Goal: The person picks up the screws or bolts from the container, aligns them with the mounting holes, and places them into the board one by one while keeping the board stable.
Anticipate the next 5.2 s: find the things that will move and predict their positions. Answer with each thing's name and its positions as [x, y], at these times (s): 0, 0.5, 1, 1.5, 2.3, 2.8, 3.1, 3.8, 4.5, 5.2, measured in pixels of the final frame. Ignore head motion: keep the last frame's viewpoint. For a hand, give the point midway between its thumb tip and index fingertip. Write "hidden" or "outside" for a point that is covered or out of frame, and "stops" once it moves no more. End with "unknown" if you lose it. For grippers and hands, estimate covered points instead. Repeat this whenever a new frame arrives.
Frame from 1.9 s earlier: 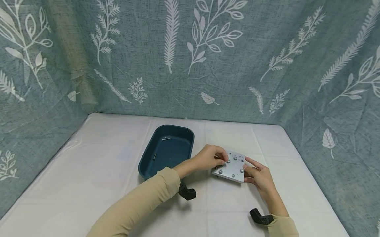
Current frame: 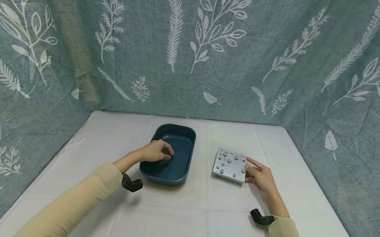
small silver bolt: hidden hidden [168, 164] [170, 164] [175, 158] [195, 148] [212, 149] [219, 154] [221, 158] [221, 158]
left hand: [165, 155] [160, 162] [161, 163] [162, 162] [167, 156] [188, 143] [204, 145] [214, 151] [214, 156] [215, 157]

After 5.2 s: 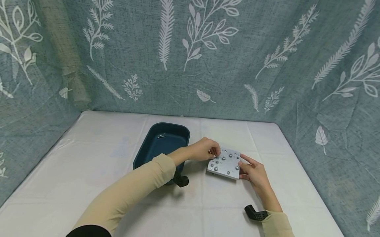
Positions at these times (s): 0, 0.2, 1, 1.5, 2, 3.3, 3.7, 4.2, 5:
small silver bolt: [161, 135] [161, 135] hidden hidden hidden hidden [176, 152] [177, 145] [206, 142]
left hand: [209, 155] [209, 155] [180, 135] [165, 137] [164, 140] [172, 152] [170, 152] [173, 145] [203, 137]

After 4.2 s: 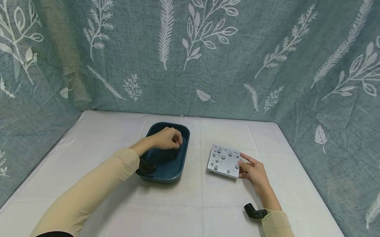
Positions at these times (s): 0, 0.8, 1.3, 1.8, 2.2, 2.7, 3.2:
small silver bolt: [178, 144] [206, 142] [217, 147] [218, 147] [221, 147] [225, 148] [227, 150]
left hand: [173, 144] [203, 137] [212, 142] [213, 142] [215, 142] [217, 144] [219, 147]

